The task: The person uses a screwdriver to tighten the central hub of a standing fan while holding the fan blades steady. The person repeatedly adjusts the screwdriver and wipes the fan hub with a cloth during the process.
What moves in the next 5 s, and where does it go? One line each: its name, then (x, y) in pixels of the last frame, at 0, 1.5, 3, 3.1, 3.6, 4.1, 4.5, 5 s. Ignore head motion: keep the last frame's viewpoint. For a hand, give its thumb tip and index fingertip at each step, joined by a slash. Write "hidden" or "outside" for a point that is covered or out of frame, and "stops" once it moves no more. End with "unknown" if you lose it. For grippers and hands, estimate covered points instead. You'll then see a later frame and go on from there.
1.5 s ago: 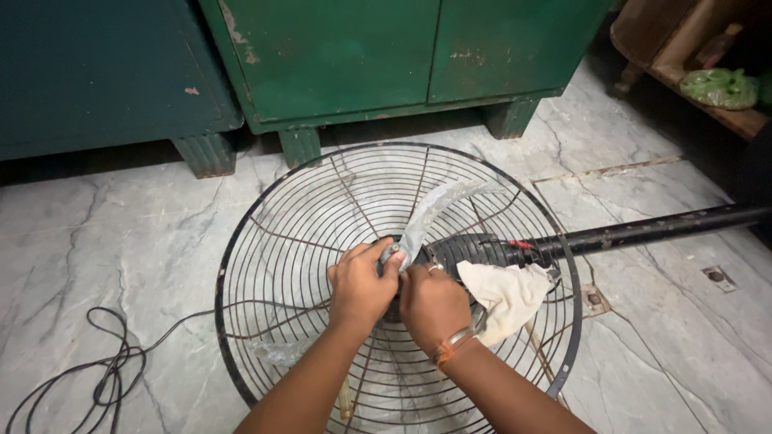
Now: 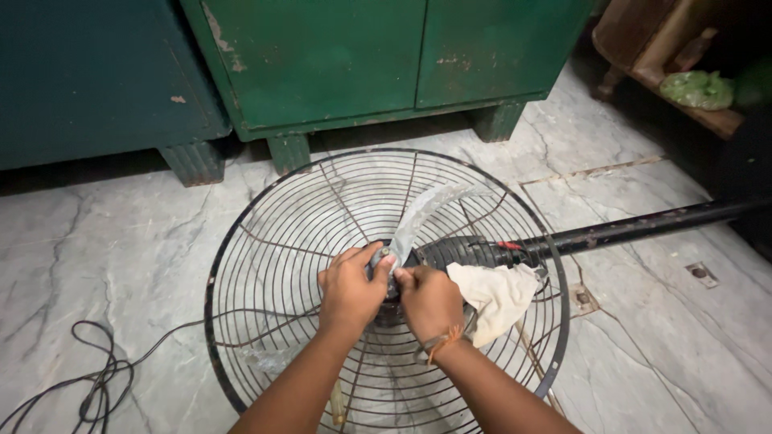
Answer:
right hand: (402, 268)/(405, 276) (404, 287)/(407, 281) (399, 282)/(402, 279) (399, 281)/(402, 278) (396, 282)/(399, 282) (390, 284)/(398, 287) (400, 282)/(409, 286) (424, 273)/(425, 273)

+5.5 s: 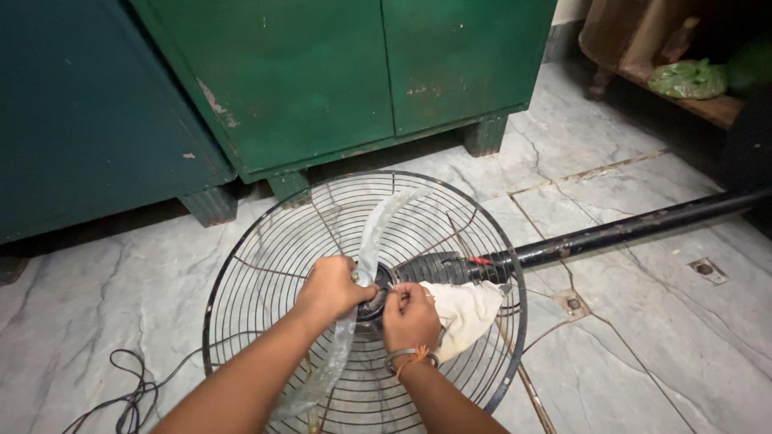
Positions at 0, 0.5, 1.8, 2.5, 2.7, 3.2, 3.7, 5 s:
left hand: (373, 293)/(353, 281) (368, 296)/(355, 270) (365, 269)/(357, 281) (353, 267)/(356, 265) (354, 273)/(356, 269) (361, 261)/(359, 264) (358, 281)/(349, 269) (362, 283)/(355, 278)
right hand: (395, 291)/(398, 292) (396, 290)/(398, 291) (400, 282)/(400, 284) (432, 303)/(430, 307) (429, 303)/(428, 307) (417, 293)/(422, 299) (408, 306)/(413, 308) (378, 293)/(381, 296)

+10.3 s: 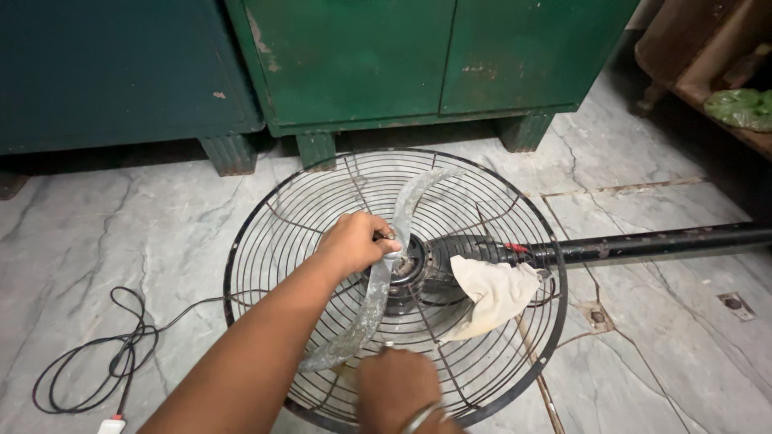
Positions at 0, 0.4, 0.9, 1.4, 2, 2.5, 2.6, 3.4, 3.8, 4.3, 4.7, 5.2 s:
yellow-handled screwdriver: (346, 368) (380, 382) (464, 287) (437, 276) (439, 278) (437, 281) (437, 280) (440, 272) (425, 261) (423, 261) (428, 264) (421, 261)
right hand: (364, 386)/(375, 385) (412, 384)/(410, 368) (494, 310)/(479, 296) (453, 295)/(446, 274) (450, 293)/(443, 278) (450, 295)/(444, 282) (449, 293)/(443, 286) (450, 285)/(445, 273) (453, 281)/(445, 268) (437, 279)/(441, 276) (423, 278)/(440, 280) (421, 264)/(435, 264)

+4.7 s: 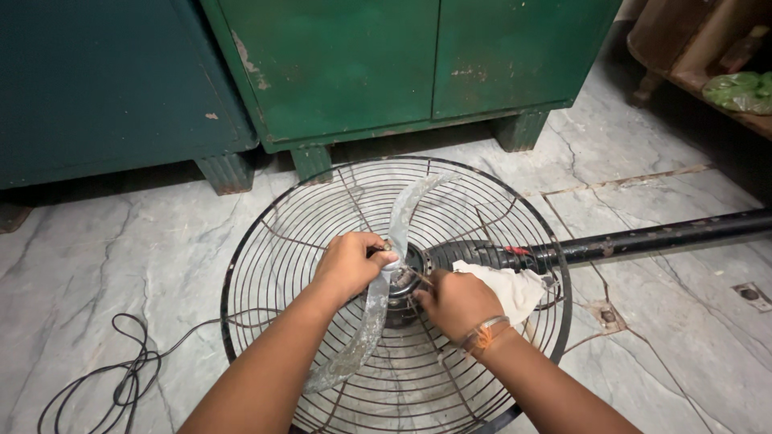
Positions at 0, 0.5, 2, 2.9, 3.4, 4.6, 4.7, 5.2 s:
yellow-handled screwdriver: (423, 280) (416, 277) (417, 272) (457, 301) (452, 295) (407, 263) (409, 266) (417, 282)
left hand: (394, 257)/(385, 249) (394, 257)/(386, 248) (397, 255)/(389, 246) (394, 255)/(385, 248) (394, 268)/(388, 253) (394, 271)/(388, 256) stops
right hand: (419, 294)/(437, 295) (416, 280)/(430, 279) (409, 281)/(415, 264) (462, 310)/(459, 300) (453, 305)/(461, 288) (426, 266)/(408, 275) (419, 278)/(408, 279) (437, 280)/(417, 287)

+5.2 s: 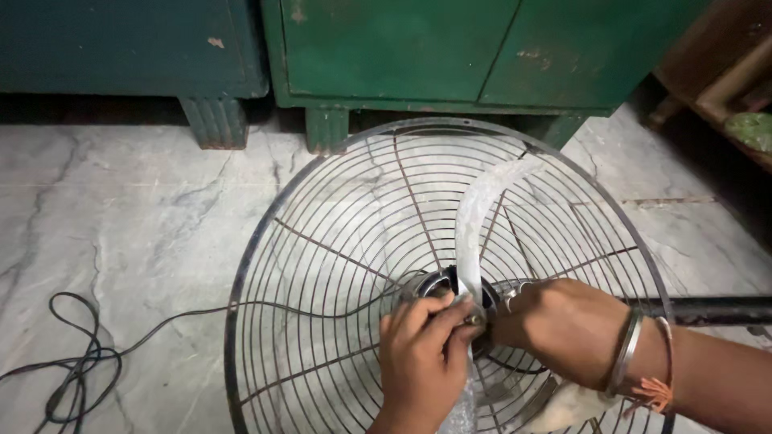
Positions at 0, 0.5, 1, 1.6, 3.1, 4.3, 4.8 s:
silver two-wing fan blade: (472, 313) (473, 333) stops
yellow-handled screwdriver: (497, 337) (506, 358) (504, 372) (487, 373) (492, 364) (498, 354) (497, 356)
black standing fan with wire guard: (458, 311) (468, 317) stops
left hand: (470, 328)/(468, 301) (472, 344)/(472, 321) (468, 359)/(470, 328) (472, 368)/(475, 339) (468, 412)/(470, 344) (467, 418)/(471, 347) (466, 418)/(469, 350)
right hand: (524, 340)/(493, 342) (525, 373)/(516, 349) (505, 410)/(506, 391) (498, 409)/(500, 382) (495, 408)/(486, 383) (503, 398)/(495, 376) (502, 397)/(494, 375)

